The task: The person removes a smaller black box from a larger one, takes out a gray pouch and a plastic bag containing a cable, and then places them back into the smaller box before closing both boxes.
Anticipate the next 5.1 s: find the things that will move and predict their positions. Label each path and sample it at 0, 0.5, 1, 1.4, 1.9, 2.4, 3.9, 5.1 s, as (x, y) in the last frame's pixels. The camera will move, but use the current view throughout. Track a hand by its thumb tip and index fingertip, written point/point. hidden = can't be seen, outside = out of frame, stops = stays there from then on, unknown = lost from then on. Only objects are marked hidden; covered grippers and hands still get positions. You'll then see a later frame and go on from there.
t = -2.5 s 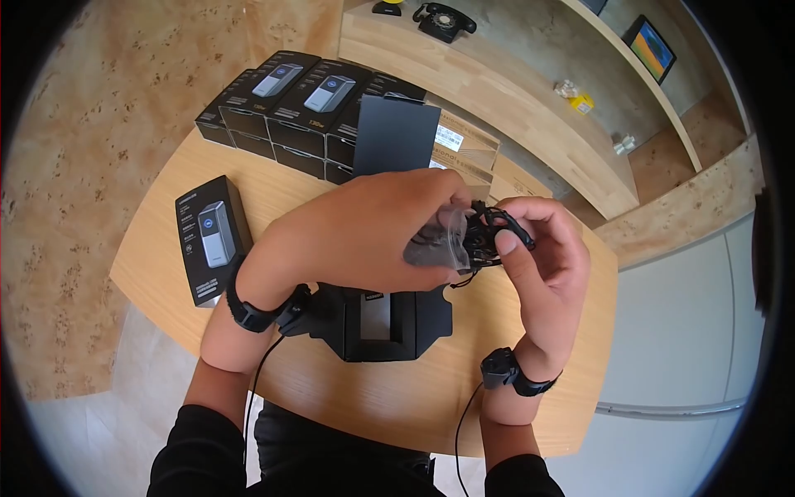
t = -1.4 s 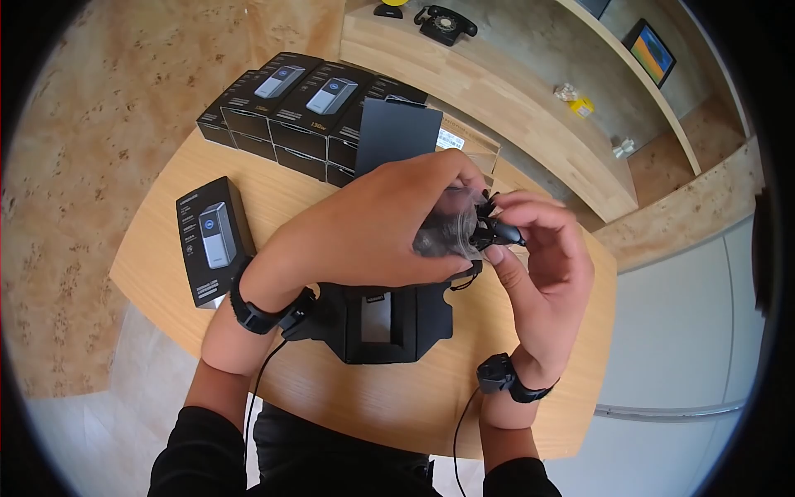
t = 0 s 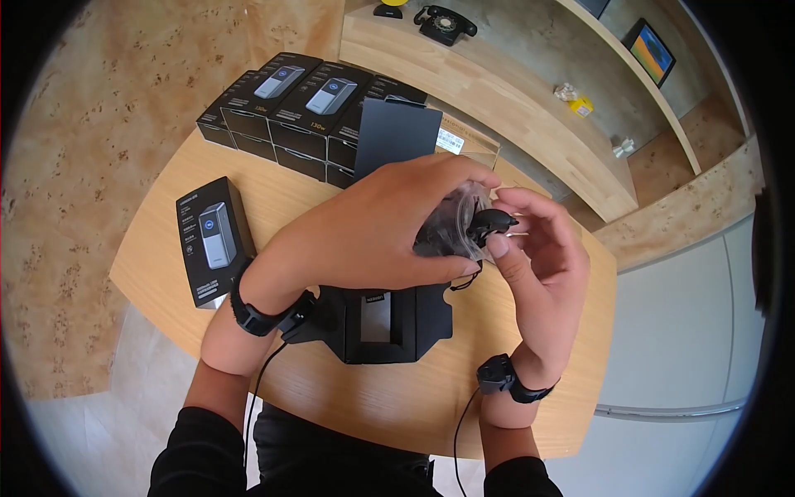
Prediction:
coiled black cable: (470, 229) (457, 232) (453, 228) (447, 226) (446, 229) (431, 240) (436, 250) (461, 239)
left hand: (467, 265)/(495, 180) (465, 259)/(493, 178) (469, 253)/(500, 174) (465, 246)/(501, 166) (459, 253)/(502, 169) (469, 237)/(492, 174) (464, 220)/(482, 182) (460, 199)/(454, 191)
right hand: (485, 239)/(503, 200) (484, 236)/(495, 216) (481, 237)/(484, 211) (468, 243)/(468, 218) (453, 254)/(460, 230) (477, 238)/(479, 228) (466, 244)/(478, 231) (514, 220)/(522, 217)

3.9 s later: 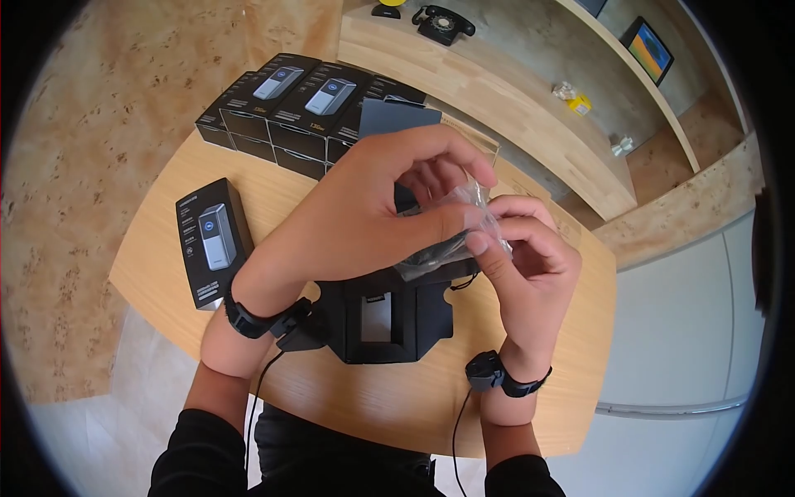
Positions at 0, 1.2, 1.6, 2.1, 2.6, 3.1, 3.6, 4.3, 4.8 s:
coiled black cable: (437, 248) (463, 238) (459, 242) (450, 248) (457, 248) (452, 245) (453, 240) (439, 243) (440, 241)
clear plastic zip bag: (447, 236) (465, 230) (461, 236) (455, 240) (462, 239) (457, 238) (459, 233) (445, 236) (446, 234)
left hand: (465, 219)/(482, 181) (461, 198)/(455, 190) (454, 198)/(442, 193) (458, 214)/(449, 206) (463, 214)/(457, 208) (464, 214)/(456, 206) (465, 213)/(457, 202) (453, 215)/(457, 202) (452, 209)/(452, 202)
right hand: (467, 242)/(479, 229) (515, 218)/(522, 215) (512, 220)/(519, 223) (496, 229)/(506, 224) (492, 232)/(506, 223) (488, 228)/(500, 220) (490, 227)/(500, 219) (483, 227)/(492, 217) (483, 227)/(491, 218)

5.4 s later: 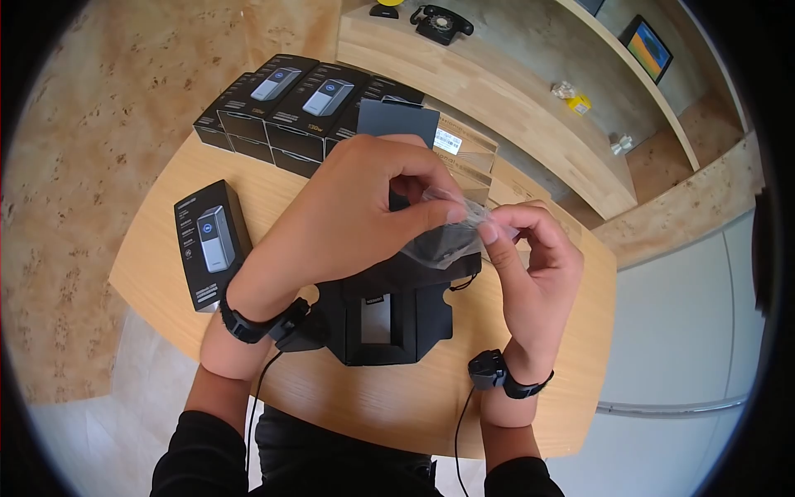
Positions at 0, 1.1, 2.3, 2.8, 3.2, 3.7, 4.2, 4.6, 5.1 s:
coiled black cable: (441, 241) (447, 245) (444, 185) (422, 162) (433, 170) (438, 182) (474, 232) (477, 246) (491, 251)
clear plastic zip bag: (447, 234) (450, 238) (447, 177) (427, 156) (436, 162) (442, 172) (479, 228) (478, 242) (492, 246)
left hand: (450, 214)/(446, 207) (440, 213)/(436, 202) (418, 157)/(411, 147) (380, 122)/(375, 115) (392, 125)/(381, 117) (400, 138)/(396, 131) (454, 207)/(455, 201) (455, 232)/(462, 222) (443, 210)/(461, 194)
right hand: (479, 229)/(489, 223) (486, 233)/(498, 230) (454, 418)/(437, 424) (446, 441)/(441, 463) (378, 485)/(425, 447) (487, 424)/(467, 410) (528, 279)/(569, 192) (504, 270)/(519, 189) (529, 240)/(532, 229)

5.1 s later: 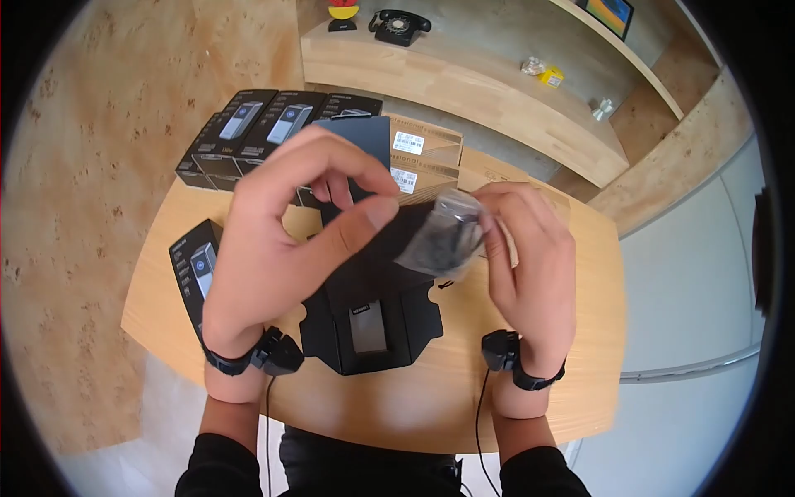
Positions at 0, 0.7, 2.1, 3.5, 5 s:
coiled black cable: (445, 240) hidden (510, 294) hidden hidden
clear plastic zip bag: (445, 235) (457, 259) (510, 300) hidden hidden
gray drawstring pouch: (379, 263) (379, 263) (446, 256) hidden (266, 198)
brown cardboard box with white label: hidden hidden hidden (483, 226) (440, 180)
left hand: (371, 211)/(378, 192) (351, 189)/(354, 184) (394, 251)/(411, 199) unknown
right hand: (484, 222)/(484, 209) (471, 221)/(471, 214) (493, 257)/(515, 238) (489, 255)/(504, 204) (472, 225)/(485, 163)

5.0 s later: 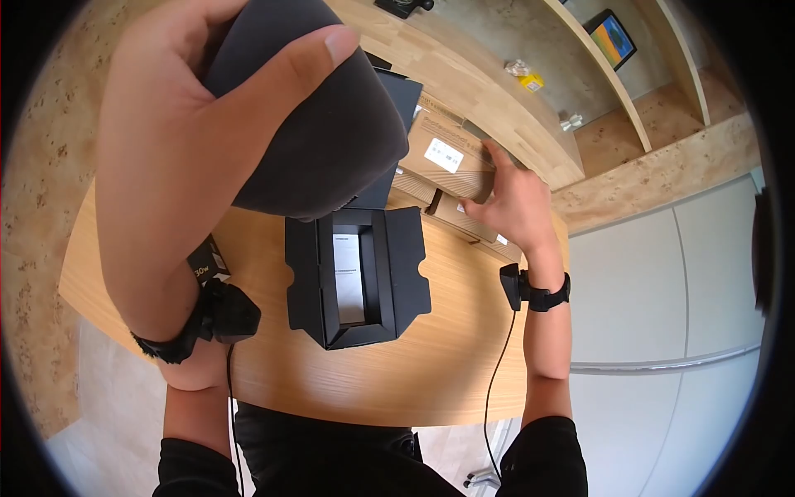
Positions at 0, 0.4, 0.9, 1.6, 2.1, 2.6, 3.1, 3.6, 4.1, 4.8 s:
coiled black cable: hidden hidden hidden hidden (512, 263) (560, 258) (562, 266) (559, 263) (559, 267) hidden
clear plastic zip bag: hidden hidden hidden hidden (507, 263) (559, 258) (563, 262) (561, 258) (563, 262) (516, 273)
gray drawstring pouch: (317, 124) (321, 132) (331, 135) (334, 145) (471, 219) (520, 212) (539, 237) (533, 237) (535, 239) (511, 215)
brown cardboard box with white label: (447, 154) (535, 200) (526, 247) stops
white paper leaflet: (348, 278) (348, 278) (348, 278) (348, 278) (348, 278) (348, 278) (358, 281) (360, 280) (369, 261) (366, 285)
left hand: (339, 41)/(313, 40) (333, 39)/(308, 35) (358, 47)/(325, 34) (368, 92)/(349, 47) (456, 222)/(489, 165) (431, 202)/(450, 185) (343, 300)/(360, 245) (347, 292)/(359, 257) (356, 272)/(354, 241) (482, 220)/(469, 217)
right hand: (469, 203)/(490, 148) (545, 244)/(565, 201) (539, 281)/(548, 239) (541, 264)/(551, 226) (494, 230)/(504, 181) (570, 213)/(573, 195) (553, 225)/(558, 210) (565, 223)/(571, 212) (572, 226)/(579, 216) (521, 224)/(529, 212)

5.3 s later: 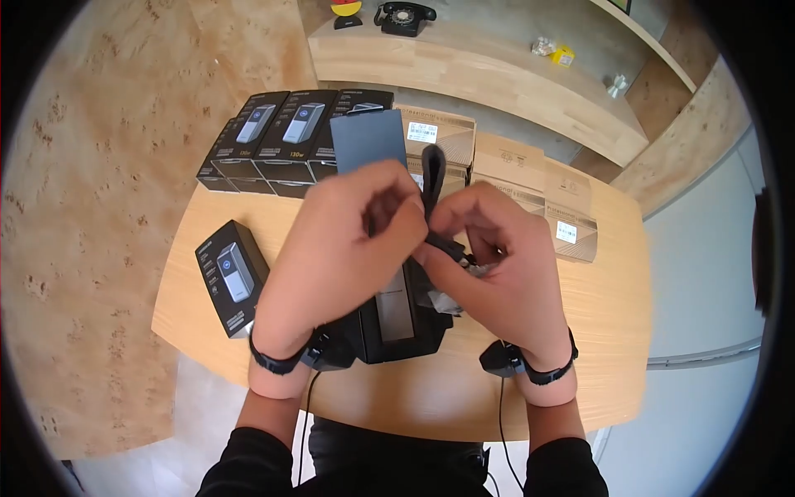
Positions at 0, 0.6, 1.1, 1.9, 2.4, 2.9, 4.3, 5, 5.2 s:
coiled black cable: hidden (472, 273) (497, 257) (509, 266) (426, 247) hidden hidden hidden hidden
clear plastic zip bag: (442, 298) (472, 273) (494, 257) (512, 266) (439, 246) hidden hidden hidden hidden
gray drawstring pouch: (432, 205) (431, 212) (354, 208) (450, 292) (404, 264) (365, 203) (437, 228) (427, 219) (422, 222)
left hand: (415, 206)/(408, 214) (384, 212)/(383, 210) (307, 192)/(305, 205) (421, 284)/(413, 279) (384, 231)/(375, 230) (318, 151)/(324, 172) (410, 214)/(383, 204) (389, 213)/(372, 187) (378, 203)/(360, 170)
right hand: (421, 253)/(440, 229) (450, 209)/(461, 210) (507, 167)/(498, 192) (605, 180)/(564, 222) (513, 183)/(501, 214) (444, 205)/(448, 219) (487, 207)/(499, 166) (495, 191)/(506, 165) (497, 217)/(513, 173)

